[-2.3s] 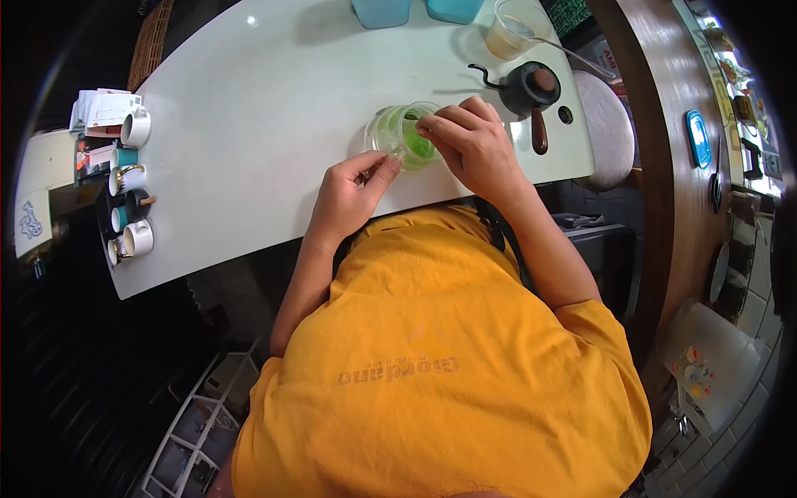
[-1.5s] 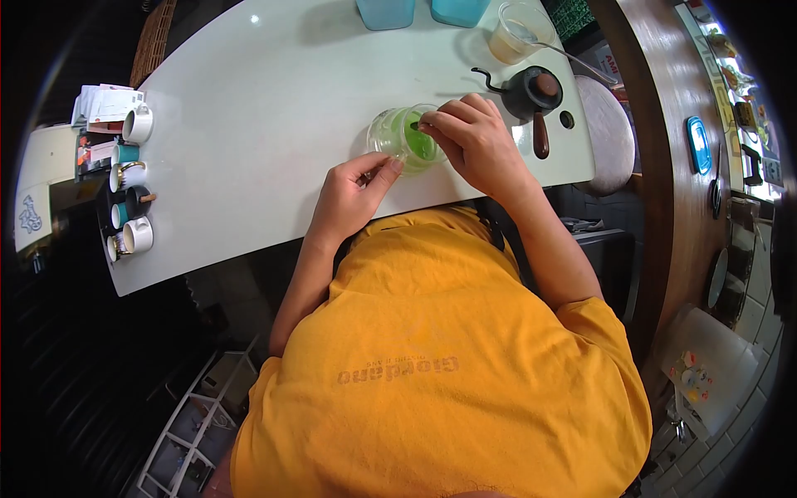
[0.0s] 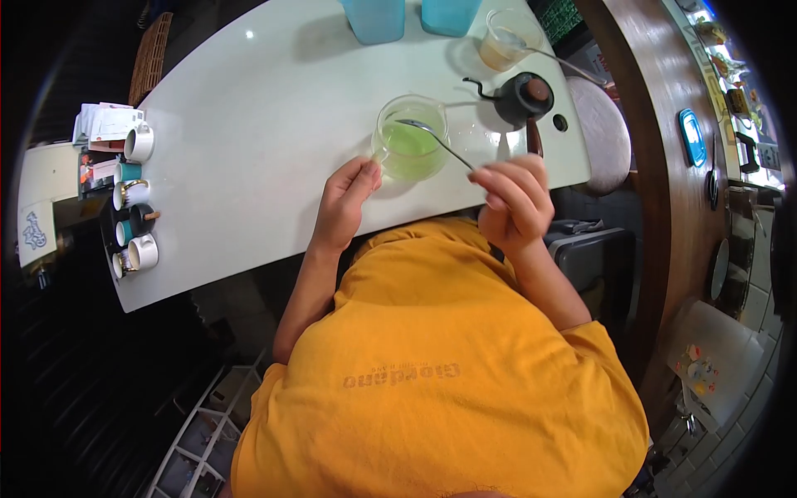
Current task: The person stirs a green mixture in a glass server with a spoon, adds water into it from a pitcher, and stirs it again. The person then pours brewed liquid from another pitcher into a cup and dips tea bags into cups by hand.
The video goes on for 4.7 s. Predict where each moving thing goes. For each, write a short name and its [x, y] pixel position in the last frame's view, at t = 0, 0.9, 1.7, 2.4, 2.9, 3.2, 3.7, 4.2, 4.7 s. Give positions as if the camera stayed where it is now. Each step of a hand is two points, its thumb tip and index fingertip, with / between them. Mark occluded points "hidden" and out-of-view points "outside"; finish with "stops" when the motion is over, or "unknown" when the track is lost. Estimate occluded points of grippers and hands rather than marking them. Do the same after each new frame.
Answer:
glass server with handle: [411, 138] [397, 125] [375, 136] [415, 134] [626, 269] [658, 311] [665, 306] [657, 284] [650, 287]
metal spoon: [438, 141] [490, 151] [481, 146] [487, 150] stops
left hand: [372, 161]/[374, 183] [361, 156]/[366, 176] [338, 166]/[338, 183] [358, 166]/[356, 187] [591, 274]/[566, 292] [638, 316]/[619, 327] [645, 305]/[626, 319] [634, 279]/[618, 290] [626, 285]/[606, 295]
right hand: [482, 190]/[481, 172] [528, 186]/[525, 175] [494, 173]/[498, 172] [522, 193]/[529, 190] [672, 380]/[678, 378] [692, 429]/[692, 428] [716, 421]/[711, 400] unknown

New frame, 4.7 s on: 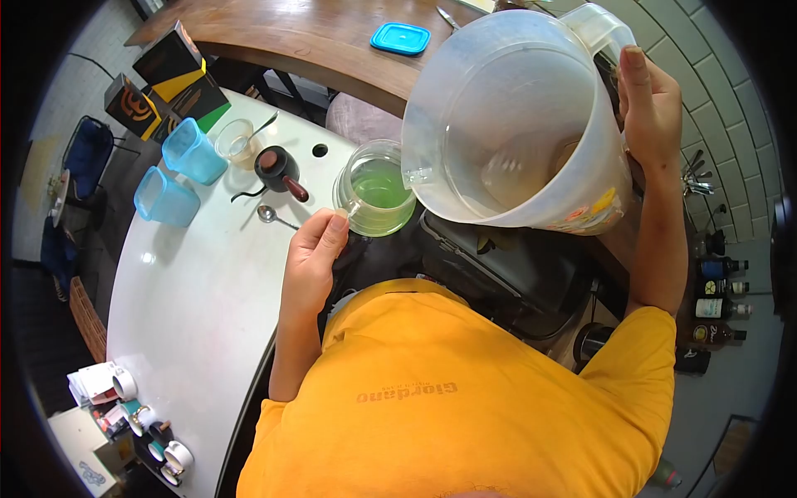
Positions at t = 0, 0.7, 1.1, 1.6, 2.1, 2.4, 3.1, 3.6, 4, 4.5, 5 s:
glass server with handle: [376, 188] [377, 214] [376, 216] [375, 219] [376, 219] [377, 219] [379, 214] [382, 211] [383, 209] [386, 210] [388, 216]
large translucent plastic pitcher with flower print: [523, 128] [507, 132] [510, 134] [513, 136] [514, 136] [511, 134] [511, 130] [511, 126] [514, 123] [520, 126] [523, 133]
left hand: [338, 217]/[345, 236] [330, 238]/[338, 261] [333, 242]/[339, 265] [332, 245]/[339, 266] [337, 245]/[340, 268] [337, 243]/[344, 267] [340, 239]/[348, 259] [340, 233]/[343, 259] [344, 230]/[346, 258] [345, 231]/[350, 259] [346, 236]/[354, 265]
right hand: [631, 48]/[628, 96] [607, 29]/[615, 80] [605, 30]/[612, 78] [605, 32]/[609, 75] [600, 32]/[604, 72] [596, 30]/[601, 70] [594, 24]/[594, 62] [589, 23]/[585, 54] [589, 22]/[587, 55] [597, 25]/[588, 51] [609, 32]/[595, 57]

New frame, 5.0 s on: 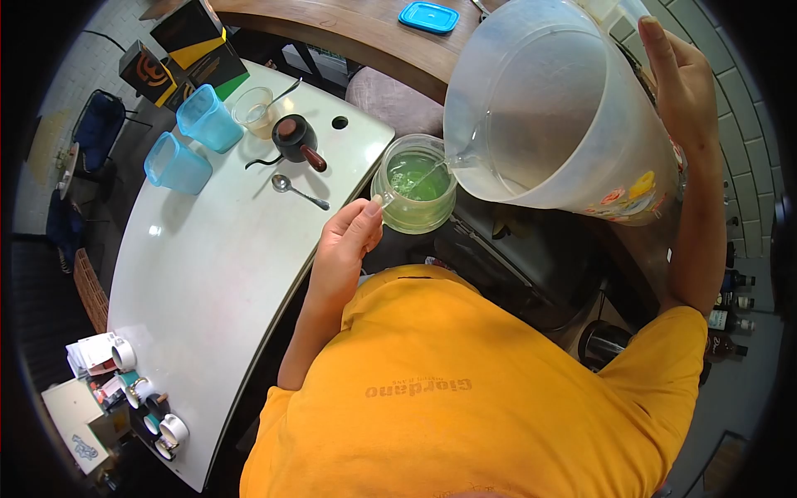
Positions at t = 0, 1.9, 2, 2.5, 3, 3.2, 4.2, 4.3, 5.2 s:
large translucent plastic pitcher with flower print: [558, 112] [557, 119] [557, 119] [559, 115] [561, 115] [564, 115] [569, 129] [569, 131] [577, 136]
left hand: [370, 202]/[375, 233] [361, 211]/[369, 237] [360, 211]/[368, 237] [356, 207]/[363, 235] [357, 200]/[361, 229] stops
right hand: [647, 25]/[629, 48] [652, 30]/[637, 52] [651, 29]/[635, 50] [656, 29]/[637, 48] [661, 30]/[643, 51] [664, 33]/[646, 58] [670, 50]/[655, 62] [670, 50]/[653, 61] [677, 57]/[655, 73]

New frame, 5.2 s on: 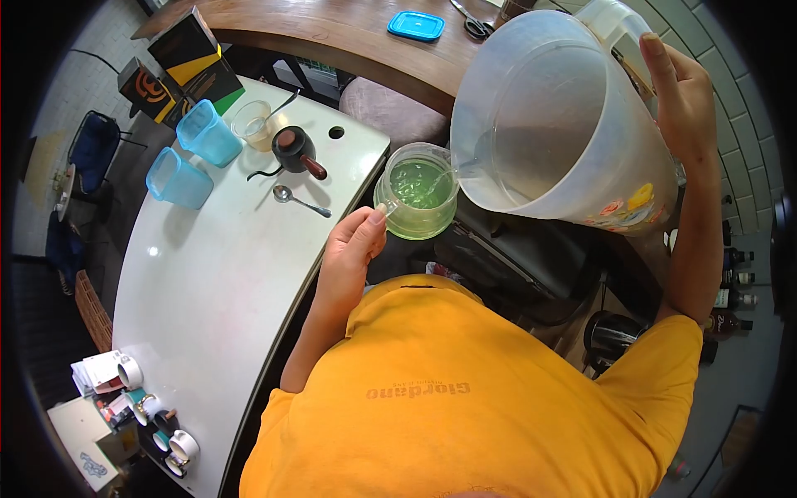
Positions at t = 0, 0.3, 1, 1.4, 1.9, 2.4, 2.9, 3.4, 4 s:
glass server with handle: [411, 193] [412, 197] [364, 223] [349, 230] hidden hidden hidden [347, 201] [346, 191]
large translucent plastic pitcher with flower print: [562, 124] [553, 119] [492, 100] [469, 95] [458, 91] [464, 92] [473, 92] [477, 89] [478, 84]
right hand: [646, 41]/[629, 59] [637, 27]/[620, 45] outside/[559, 5] outside outside outside outside outside outside

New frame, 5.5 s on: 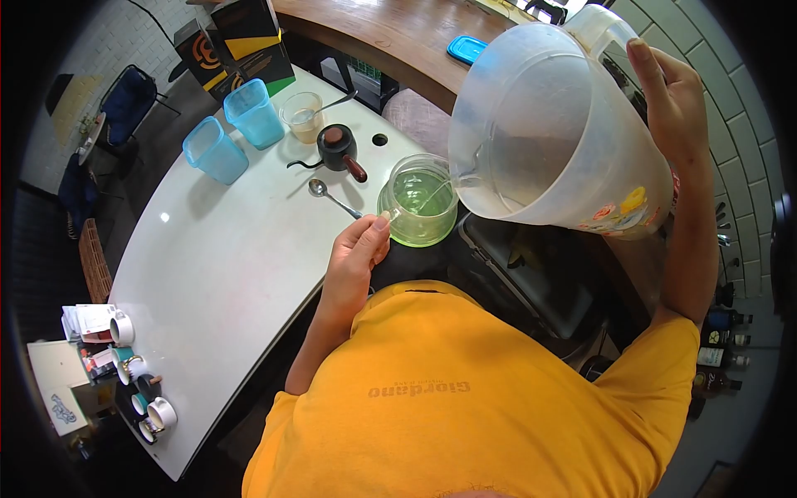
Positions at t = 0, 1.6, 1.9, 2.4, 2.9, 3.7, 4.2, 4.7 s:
glass server with handle: hidden [411, 233] [400, 237] [390, 231] hidden hidden hidden hidden
large translucent plastic pitcher with flower print: [558, 132] [529, 118] [515, 114] [510, 109] [508, 106] [495, 96] [494, 93] [501, 96]
right hand: [631, 45]/[622, 66] [602, 22]/[590, 41] [588, 10]/[571, 27] [577, 3]/[562, 22] outside/[555, 14] outside/[538, 7] outside/[534, 6] outside/[551, 16]

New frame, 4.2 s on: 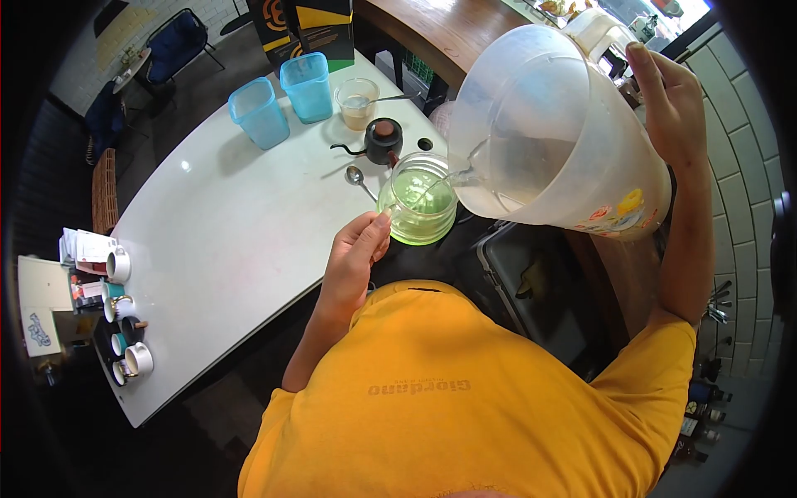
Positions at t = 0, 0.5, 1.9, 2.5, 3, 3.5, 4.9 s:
glass server with handle: hidden hidden [548, 230] [551, 256] [485, 273] [292, 345] [209, 278]
large translucent plastic pitcher with flower print: [557, 133] [561, 138] [677, 232] [674, 238] [675, 252] stops
right hand: [631, 48]/[619, 67] [639, 55]/[630, 80] [725, 282]/[704, 281] [709, 295]/[702, 281] [657, 306]/[657, 310] [523, 318]/[516, 286] [220, 259]/[216, 242]

